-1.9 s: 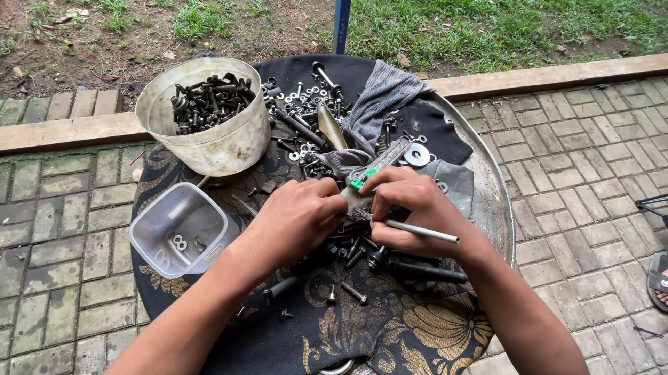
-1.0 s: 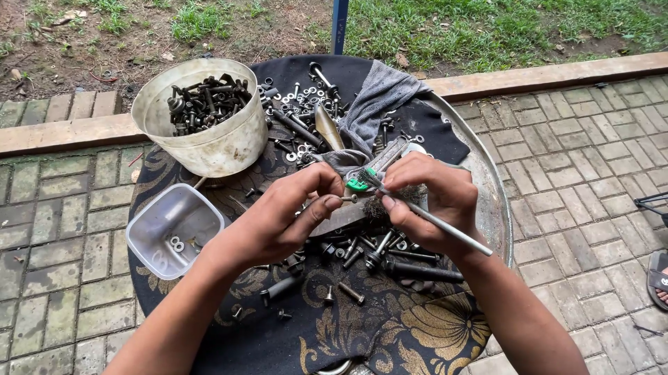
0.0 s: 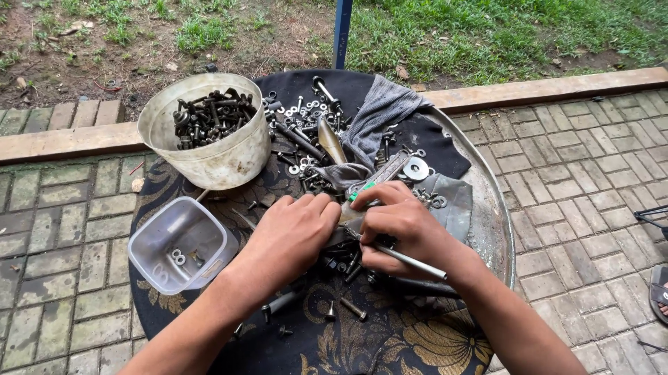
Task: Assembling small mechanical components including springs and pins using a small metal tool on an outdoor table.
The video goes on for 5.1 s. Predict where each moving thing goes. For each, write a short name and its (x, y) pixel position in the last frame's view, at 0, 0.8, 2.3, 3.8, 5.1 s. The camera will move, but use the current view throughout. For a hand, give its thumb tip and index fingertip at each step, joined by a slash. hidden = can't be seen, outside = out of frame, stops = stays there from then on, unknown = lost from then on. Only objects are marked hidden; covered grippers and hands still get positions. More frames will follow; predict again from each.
left hand: (321, 219)/(324, 224) (327, 226)/(325, 227) (331, 228)/(324, 229) (322, 225)/(325, 230) (335, 228)/(322, 229)

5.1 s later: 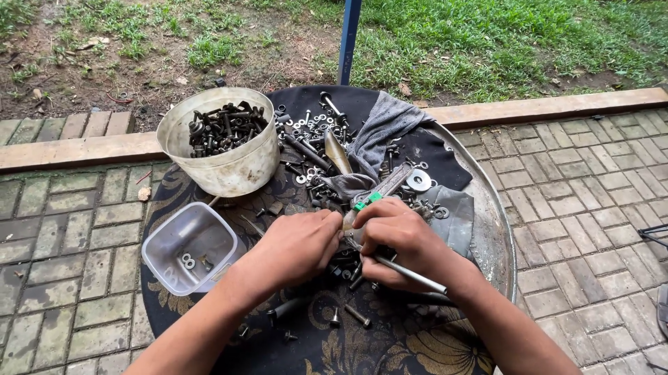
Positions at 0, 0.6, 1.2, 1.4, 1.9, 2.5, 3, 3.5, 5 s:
slim silver metal tool: (403, 271) (402, 264) (411, 260) (413, 254) (411, 259) (416, 257) (428, 260) (418, 282) (419, 267)
small silver bolt: hidden hidden hidden hidden hidden (329, 243) (350, 246) hidden (337, 249)
flat grey abrasive strip: hidden hidden (346, 247) (347, 265) (350, 260) stops
left hand: (341, 235)/(328, 237) (342, 236)/(332, 237) (326, 236)/(328, 236) (332, 258)/(331, 258) (336, 248)/(334, 242) (345, 243)/(343, 238) (344, 249)/(349, 249) (346, 250)/(354, 245) (343, 251)/(346, 243)
right hand: (361, 252)/(371, 254) (365, 247)/(376, 249) (368, 241)/(378, 242) (369, 236)/(378, 240) (366, 245)/(379, 248) (368, 238)/(377, 242) (377, 244)/(390, 249) (371, 260)/(383, 263) (374, 258)/(385, 260)

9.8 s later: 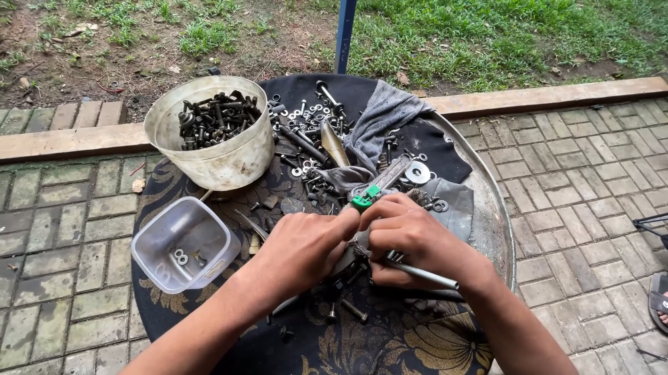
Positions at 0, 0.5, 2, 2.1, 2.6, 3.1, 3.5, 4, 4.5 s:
slim silver metal tool: (414, 271) (416, 267) (415, 267) (416, 266) (415, 266) (416, 262) stops

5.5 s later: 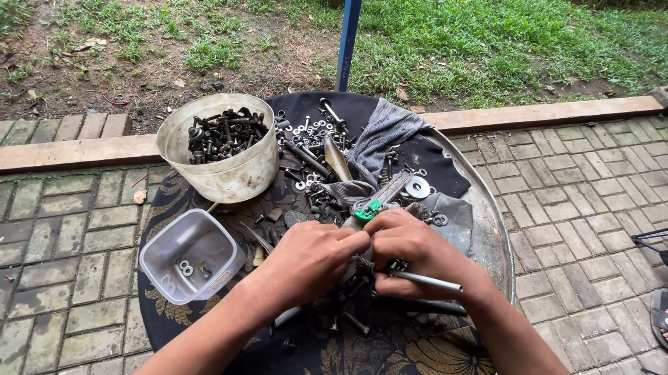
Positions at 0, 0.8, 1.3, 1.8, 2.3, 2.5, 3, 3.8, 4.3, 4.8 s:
slim silver metal tool: (419, 279) (418, 278) (424, 274) (422, 270) (416, 282) (415, 285) (413, 291) (417, 284) stops
left hand: (344, 253)/(357, 253) (340, 255)/(347, 257) (346, 257)/(334, 264) (353, 254)/(340, 256) stops

